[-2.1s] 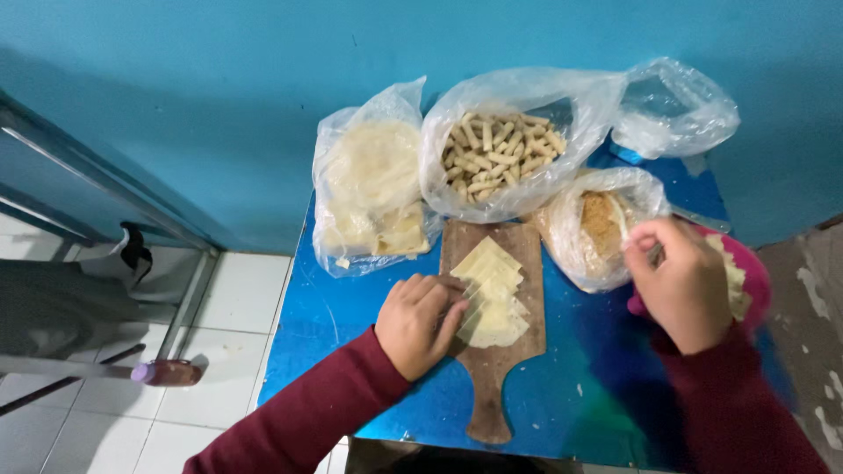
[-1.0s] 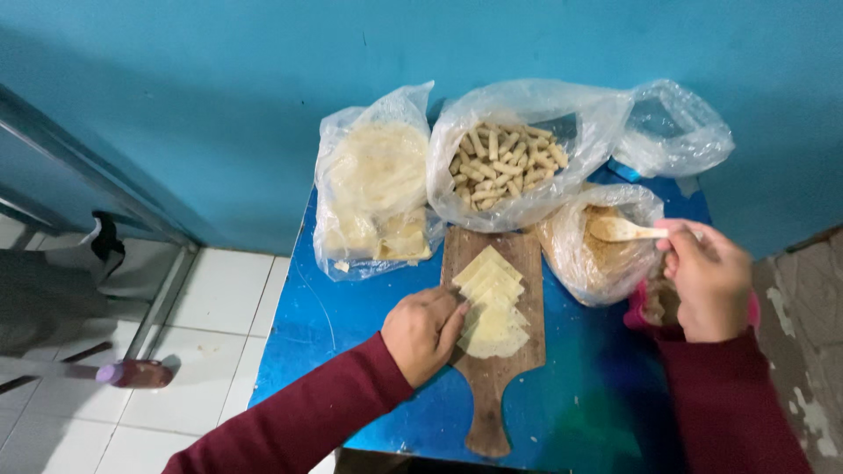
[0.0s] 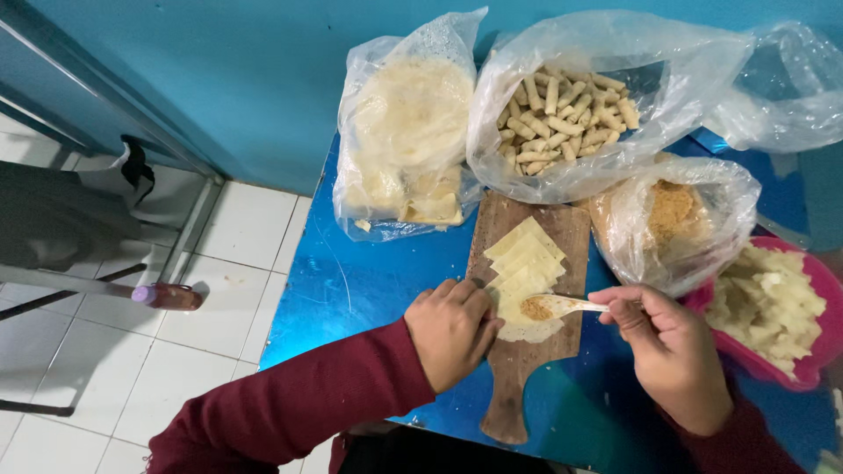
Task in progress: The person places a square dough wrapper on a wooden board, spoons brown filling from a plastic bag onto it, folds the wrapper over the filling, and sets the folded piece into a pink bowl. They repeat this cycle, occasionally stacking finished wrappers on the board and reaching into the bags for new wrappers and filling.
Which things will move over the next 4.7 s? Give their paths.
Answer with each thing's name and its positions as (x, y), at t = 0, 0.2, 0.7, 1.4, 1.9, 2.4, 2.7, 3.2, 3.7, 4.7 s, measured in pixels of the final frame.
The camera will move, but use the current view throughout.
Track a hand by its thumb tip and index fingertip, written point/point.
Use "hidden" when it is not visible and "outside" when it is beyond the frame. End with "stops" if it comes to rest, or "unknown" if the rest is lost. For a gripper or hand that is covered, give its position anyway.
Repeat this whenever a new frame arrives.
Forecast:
white plastic spoon: (566, 305) (563, 305) (562, 306) (735, 246) (694, 249) stops
left hand: (496, 325)/(484, 312) (501, 319)/(486, 311) (504, 324)/(497, 311) (514, 325)/(518, 310) (519, 323)/(528, 303) (525, 327)/(540, 285) (524, 329)/(540, 299) (524, 333)/(533, 322) (525, 331)/(531, 318) (533, 321)/(522, 314)
right hand: (615, 304)/(596, 301) (607, 316)/(594, 306) (609, 320)/(596, 307) (813, 257)/(790, 253) (577, 329)/(587, 313) (561, 328)/(567, 315) (565, 325)/(567, 307) (555, 323)/(549, 293) (588, 320)/(576, 294) (543, 319)/(552, 320)

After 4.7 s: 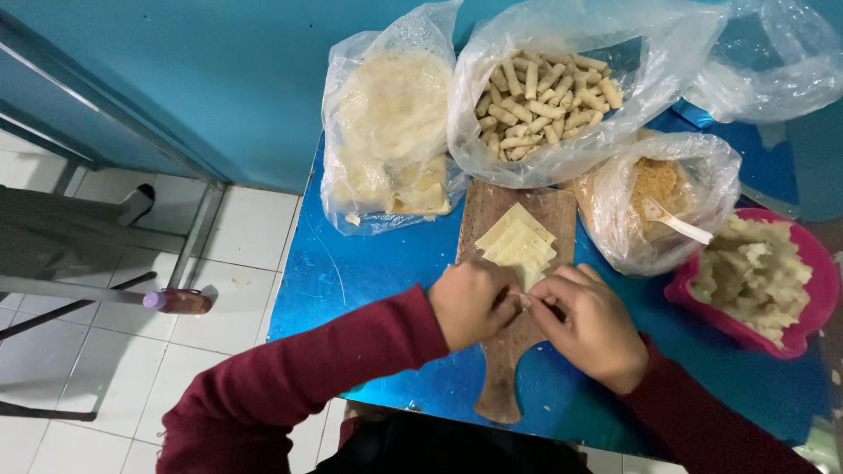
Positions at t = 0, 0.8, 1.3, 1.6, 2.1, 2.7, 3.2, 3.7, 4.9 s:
white plastic spoon: (676, 224) (676, 224) (676, 224) (676, 224) (676, 224) (676, 224) (676, 224) (678, 223) (634, 238)
square dough wrapper: (523, 299) (516, 291) (516, 286) (518, 287) (511, 281) (505, 266) (530, 296) hidden hidden
left hand: (518, 303)/(507, 297) (507, 302)/(509, 289) (504, 294)/(510, 284) (512, 288)/(507, 281) (503, 285)/(503, 275) (501, 286)/(495, 259) (517, 303)/(525, 292) (534, 205)/(533, 183) (485, 289)/(479, 277)
right hand: (526, 300)/(535, 301) (527, 301)/(526, 295) (527, 294)/(523, 287) (524, 293)/(524, 284) (521, 290)/(520, 276) (536, 259)/(540, 241) (625, 244)/(648, 215) (674, 233)/(692, 211) (694, 227)/(670, 229)

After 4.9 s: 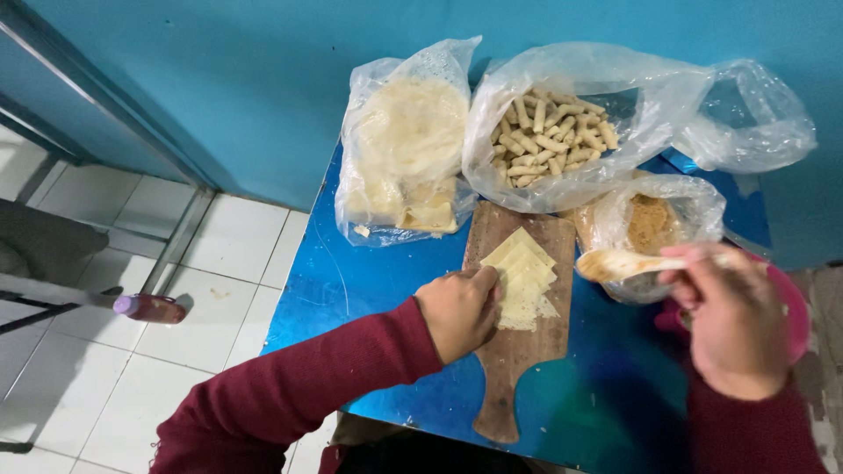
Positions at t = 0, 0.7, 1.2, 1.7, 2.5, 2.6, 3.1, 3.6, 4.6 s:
white plastic spoon: (635, 265) (549, 300) (547, 306) (610, 285) (657, 256) stops
left hand: (496, 304)/(490, 291) (498, 304)/(500, 281) (499, 299)/(504, 280) (503, 304)/(507, 284) (516, 314)/(525, 284) (516, 314)/(525, 285) (519, 312)/(532, 281) (515, 320)/(522, 299) (517, 297)/(515, 284)
right hand: (693, 255)/(670, 257) (570, 315)/(558, 295) (573, 326)/(555, 304) (644, 301)/(639, 295) (545, 314)/(553, 304) (547, 311)/(555, 301) (550, 310)/(551, 288) (542, 325)/(536, 302) (535, 303)/(545, 296)

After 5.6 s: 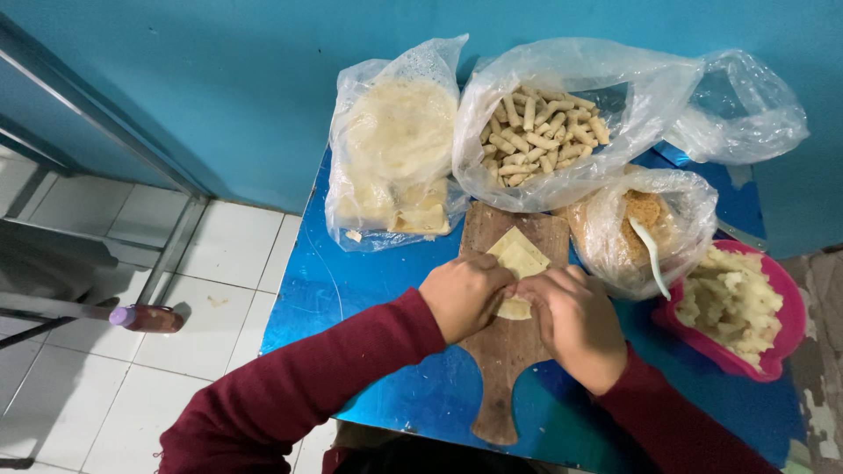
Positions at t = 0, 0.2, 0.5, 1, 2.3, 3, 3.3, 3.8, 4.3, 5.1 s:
white plastic spoon: (652, 252) (652, 252) (652, 252) (652, 252) (652, 252) (652, 252) (666, 248) (667, 240) (687, 235) (549, 288)
square dough wrapper: (514, 288) (511, 290) (514, 285) (512, 278) (542, 290) hidden hidden hidden hidden hidden
left hand: (505, 295)/(510, 286) (504, 297)/(507, 287) (501, 288)/(505, 281) (500, 288)/(505, 276) (533, 298)/(538, 283) (571, 217)/(559, 198) (561, 182)/(539, 128) (499, 292)/(482, 280) (496, 302)/(491, 290) (495, 293)/(496, 261)
right hand: (531, 299)/(521, 291) (525, 299)/(522, 292) (529, 287)/(524, 280) (528, 287)/(520, 273) (555, 305)/(557, 278) (659, 301)/(687, 265) (684, 278)/(681, 254) (692, 245)/(685, 235) (739, 246)/(730, 236) (583, 294)/(577, 285)

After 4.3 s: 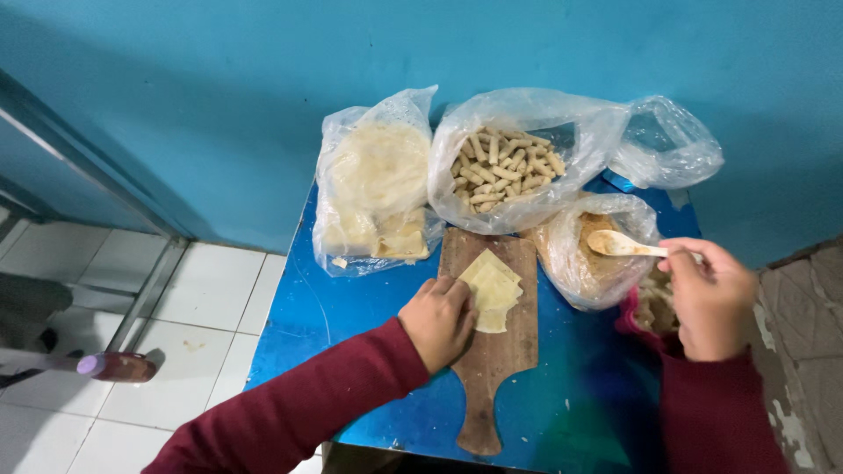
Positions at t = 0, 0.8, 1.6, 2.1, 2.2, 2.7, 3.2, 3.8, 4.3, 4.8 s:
white plastic spoon: (634, 248) (518, 298) (609, 262) (620, 265) stops
left hand: (472, 313)/(467, 302) (470, 303)/(470, 275) (480, 309)/(484, 279) (482, 301)/(487, 278) (482, 307)/(489, 279) (484, 312)/(489, 289) (482, 312)/(489, 301) (482, 315)/(488, 307) (484, 314)/(484, 298) (486, 324)/(487, 308)
right hand: (672, 252)/(664, 244) (545, 297)/(539, 290) (647, 263)/(642, 259) (531, 299)/(532, 288) (514, 307)/(519, 296) (506, 302)/(509, 293) (511, 304)/(508, 280) (512, 313)/(505, 295) (502, 312)/(501, 304) (502, 337)/(501, 312)

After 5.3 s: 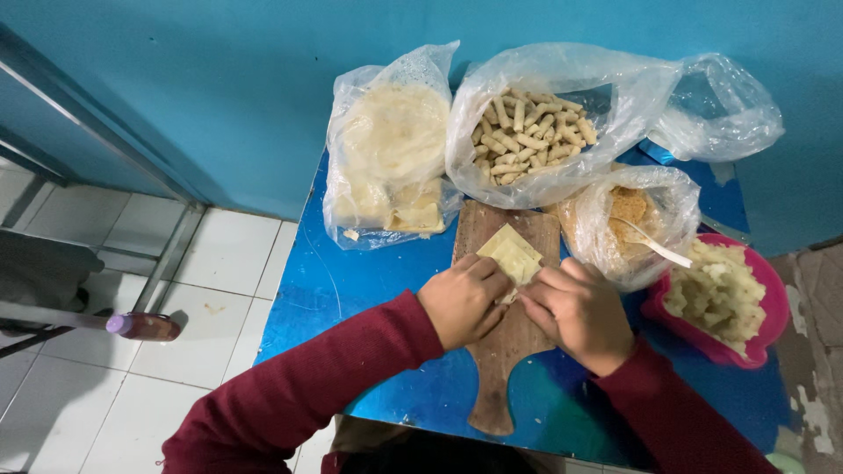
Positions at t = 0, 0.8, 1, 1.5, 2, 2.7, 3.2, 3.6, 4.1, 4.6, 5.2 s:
square dough wrapper: (511, 292) (510, 278) (507, 280) (506, 276) (507, 272) stops
left hand: (503, 308)/(506, 289) (499, 279)/(496, 264) stops
right hand: (524, 303)/(523, 290) (521, 282)/(530, 273) (523, 281)/(515, 275) (515, 279)/(518, 273) (519, 276)/(516, 268) (518, 282)/(517, 269) (519, 281)/(518, 267) (523, 282)/(516, 266) (532, 287)/(522, 268) (529, 291)/(527, 284) (518, 290)/(525, 271)

